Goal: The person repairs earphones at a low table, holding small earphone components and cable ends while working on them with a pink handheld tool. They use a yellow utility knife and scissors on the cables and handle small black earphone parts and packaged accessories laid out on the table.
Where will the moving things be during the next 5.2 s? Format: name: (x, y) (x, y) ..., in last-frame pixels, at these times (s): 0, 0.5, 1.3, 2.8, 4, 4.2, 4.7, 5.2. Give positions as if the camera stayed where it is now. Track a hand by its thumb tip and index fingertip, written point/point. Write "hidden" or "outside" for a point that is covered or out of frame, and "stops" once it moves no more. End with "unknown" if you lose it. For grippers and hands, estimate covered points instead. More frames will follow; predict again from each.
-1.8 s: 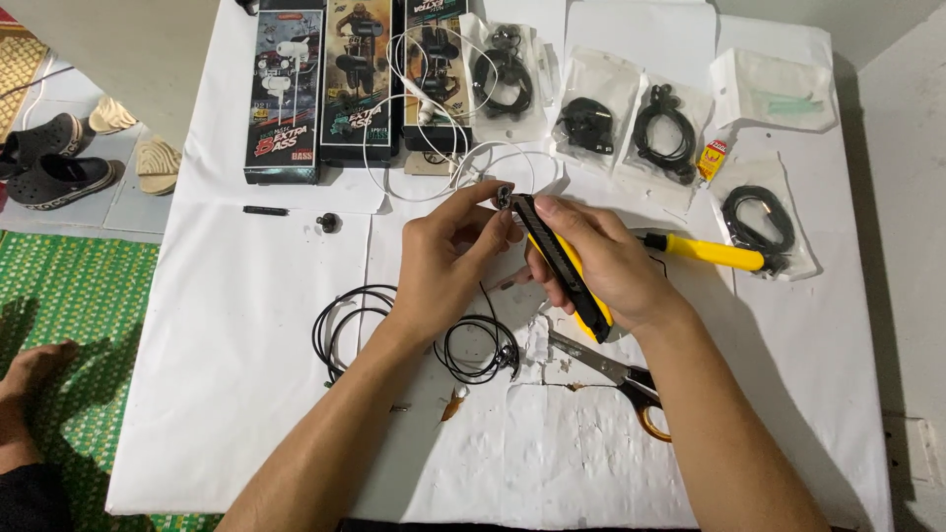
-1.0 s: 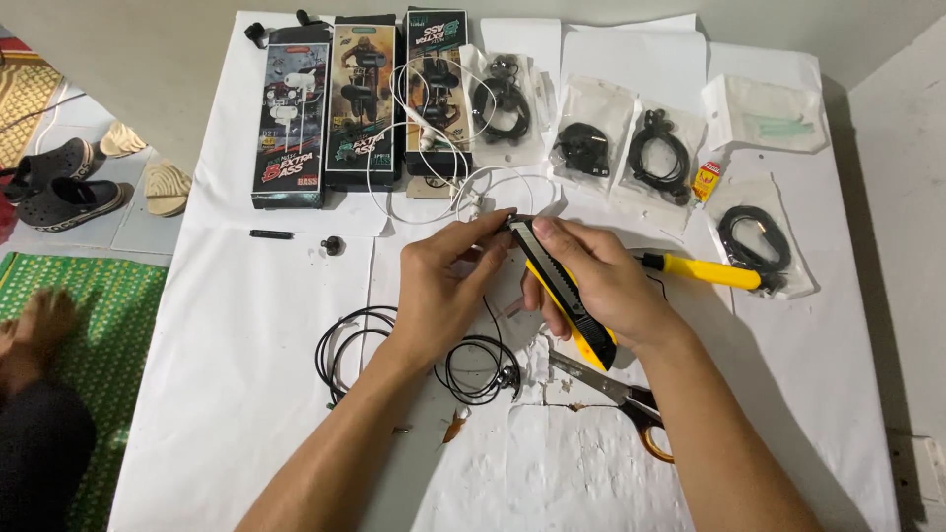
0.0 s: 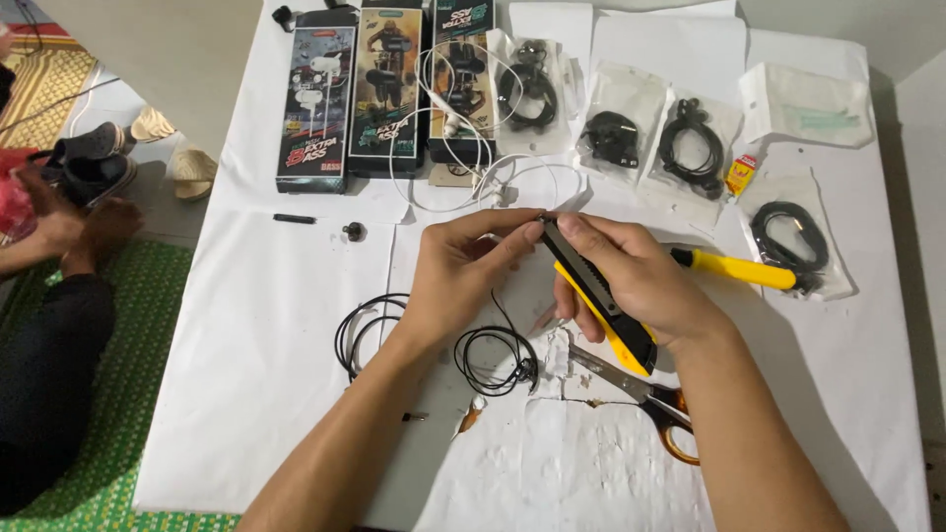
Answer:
yellow and black utility knife: (602, 297) (608, 305) (608, 300) (610, 303) (747, 236) (761, 184) (742, 206) (742, 206)
pink pen-shaped tool: (539, 299) (539, 299) (539, 299) (539, 299) (539, 299) (539, 299) (539, 299) (607, 382)
black wired earphone: (544, 220) (537, 228) (544, 225) (539, 226) (512, 201) (511, 198) (515, 199) (519, 204)
left hand: (536, 235)/(538, 215) (532, 235)/(548, 214) (534, 238)/(549, 213) (533, 240)/(547, 213) (508, 220)/(522, 170) (513, 222)/(516, 178) (520, 220)/(526, 184) (525, 222)/(535, 186)
right hand: (574, 218)/(554, 263) (573, 225)/(562, 274) (577, 223)/(554, 268) (575, 225)/(554, 271) (734, 160)/(719, 143) (716, 189)/(734, 126) (606, 331)/(594, 295) (632, 318)/(625, 302)

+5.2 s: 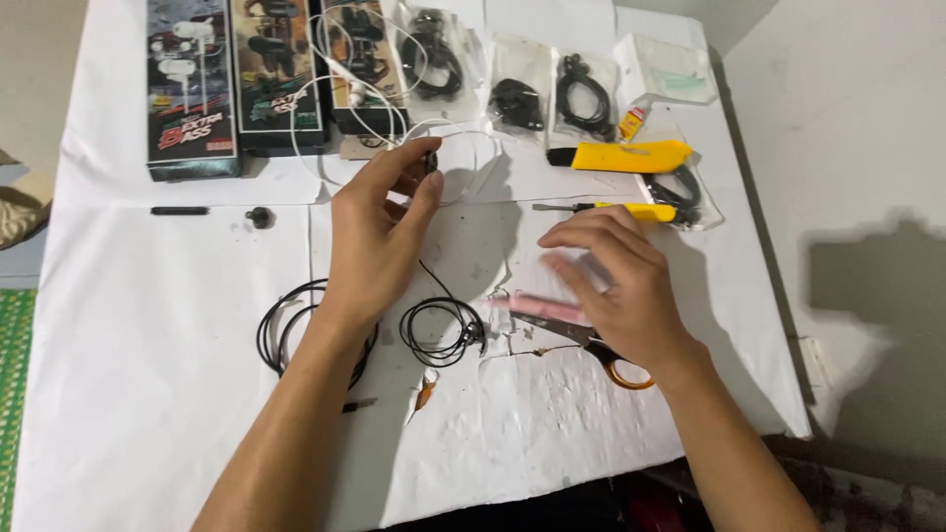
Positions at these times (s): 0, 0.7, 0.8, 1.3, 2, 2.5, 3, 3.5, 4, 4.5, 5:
pink pen-shaped tool: (544, 307) (545, 273) (549, 230) (492, 164) (493, 158) (489, 161) (501, 148) (487, 152) (503, 142) (502, 144) (493, 149)
black wired earphone: (429, 161) (458, 176) (461, 181) (470, 180) (471, 186) (472, 186) (472, 185) (466, 184) (466, 181) (460, 179) (451, 182)
left hand: (437, 178)/(442, 141) (458, 194)/(457, 145) (458, 198)/(457, 150) (468, 197)/(462, 179) (470, 202)/(465, 188) (468, 199)/(467, 185) (464, 198)/(462, 183) (464, 203)/(464, 187) (456, 196)/(462, 179) (448, 190)/(453, 177) (434, 177)/(437, 174)
right hand: (548, 260)/(540, 246) (549, 281)/(541, 271) (569, 236)/(550, 228) (506, 178)/(478, 152) (493, 190)/(473, 157) (493, 193)/(477, 156) (503, 179)/(484, 145) (490, 196)/(468, 172) (498, 184)/(472, 160) (492, 199)/(476, 163) (486, 201)/(466, 165)

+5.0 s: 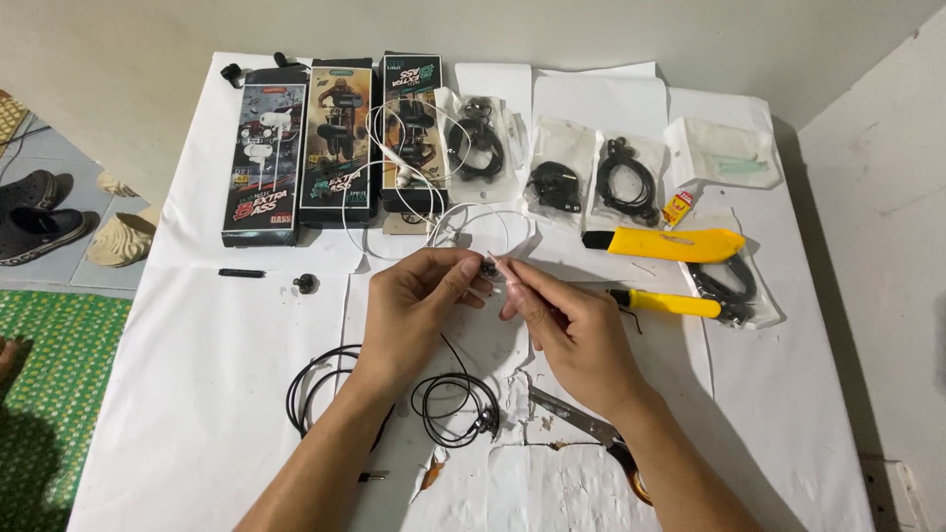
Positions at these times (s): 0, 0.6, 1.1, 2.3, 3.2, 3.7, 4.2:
left hand: (473, 264)/(477, 258) (470, 258)/(483, 253) (482, 269)/(484, 258) (491, 276)/(486, 262) (499, 286)/(495, 269) (497, 283)/(487, 262) (493, 275)/(483, 257)

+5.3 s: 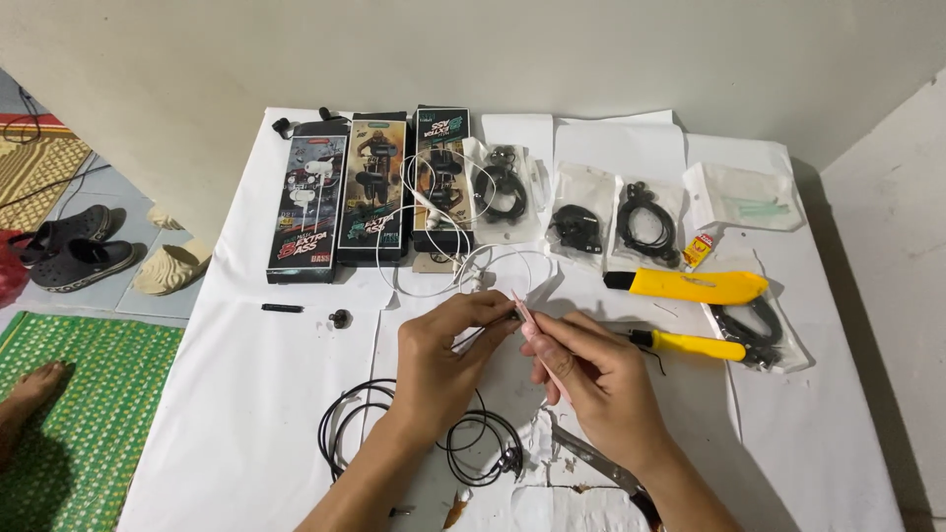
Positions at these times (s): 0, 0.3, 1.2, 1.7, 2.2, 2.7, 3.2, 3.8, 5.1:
left hand: (509, 330)/(512, 314) (505, 324)/(505, 299) (504, 327)/(508, 296) (501, 316)/(497, 284) (507, 320)/(505, 294) (508, 320)/(499, 296) (507, 322)/(493, 302) (520, 336)/(505, 329) (507, 329)/(506, 322)

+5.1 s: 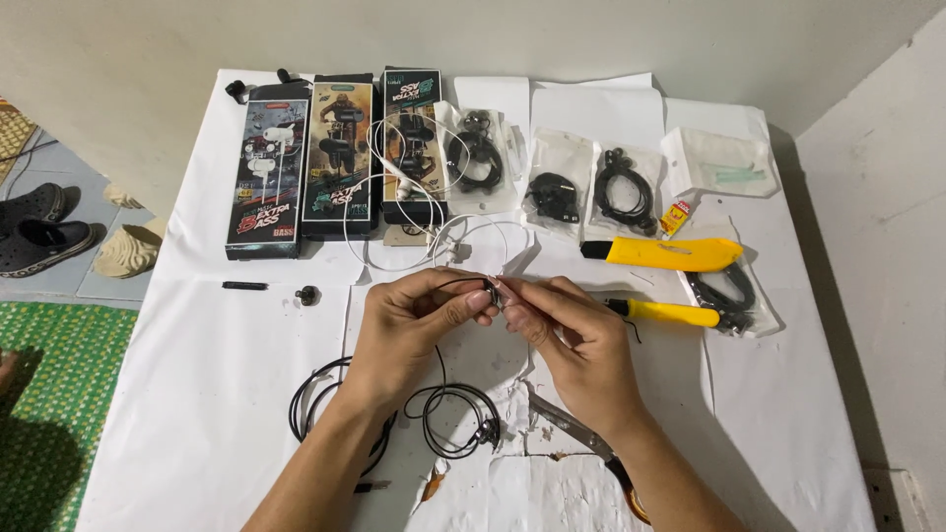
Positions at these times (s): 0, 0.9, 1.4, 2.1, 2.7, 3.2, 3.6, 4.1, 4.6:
pink pen-shaped tool: (510, 297) (496, 299) (511, 285) (513, 280) (517, 278) (514, 275) (508, 282) stops
black wired earphone: (492, 293) (471, 265) (481, 271) (488, 275) (497, 278) (497, 277) (491, 281) stops
left hand: (484, 296)/(483, 289) (461, 271)/(459, 238) (464, 275)/(467, 239) (484, 285)/(481, 261) (478, 278)/(490, 278) (490, 287)/(498, 284) (479, 285)/(487, 279) stops
right hand: (510, 308)/(498, 280) (503, 314)/(488, 289) (522, 303)/(505, 276) (523, 303)/(507, 277) (527, 301)/(510, 277) (534, 293)/(516, 264) (524, 299)/(512, 268) (517, 300)/(508, 269) (508, 298)/(502, 266)

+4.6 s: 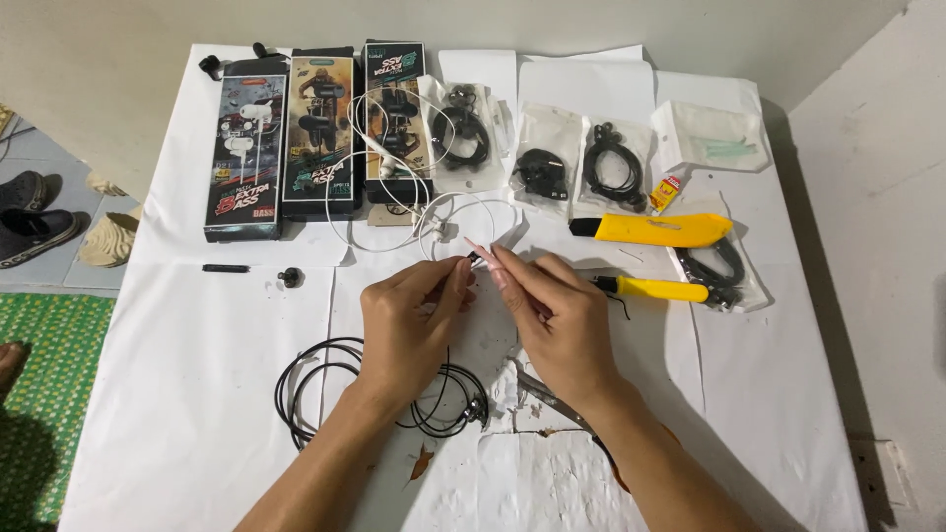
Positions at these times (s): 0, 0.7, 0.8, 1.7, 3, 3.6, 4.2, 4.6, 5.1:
pink pen-shaped tool: (489, 260) (487, 260) (493, 255) (492, 259) (529, 256) (520, 263) (519, 273) (517, 275) (513, 281)
black wired earphone: (475, 259) (476, 257) (477, 255) (472, 256) (500, 271) (500, 297) (497, 300) (496, 302) (493, 308)
left hand: (459, 267)/(469, 259) (467, 266)/(471, 255) (468, 264)/(469, 253) (479, 269)/(465, 259) (493, 280)/(494, 269) (495, 288)/(495, 289) (487, 286)/(479, 286) (469, 272)/(477, 272) (460, 261)/(454, 224)
right hand: (496, 278)/(490, 245) (494, 276)/(483, 245) (505, 273)/(492, 239) (502, 276)/(488, 249) (516, 274)/(508, 271) (513, 284)/(507, 289) (510, 288)/(505, 304) (510, 290)/(504, 305) (507, 297)/(500, 310)

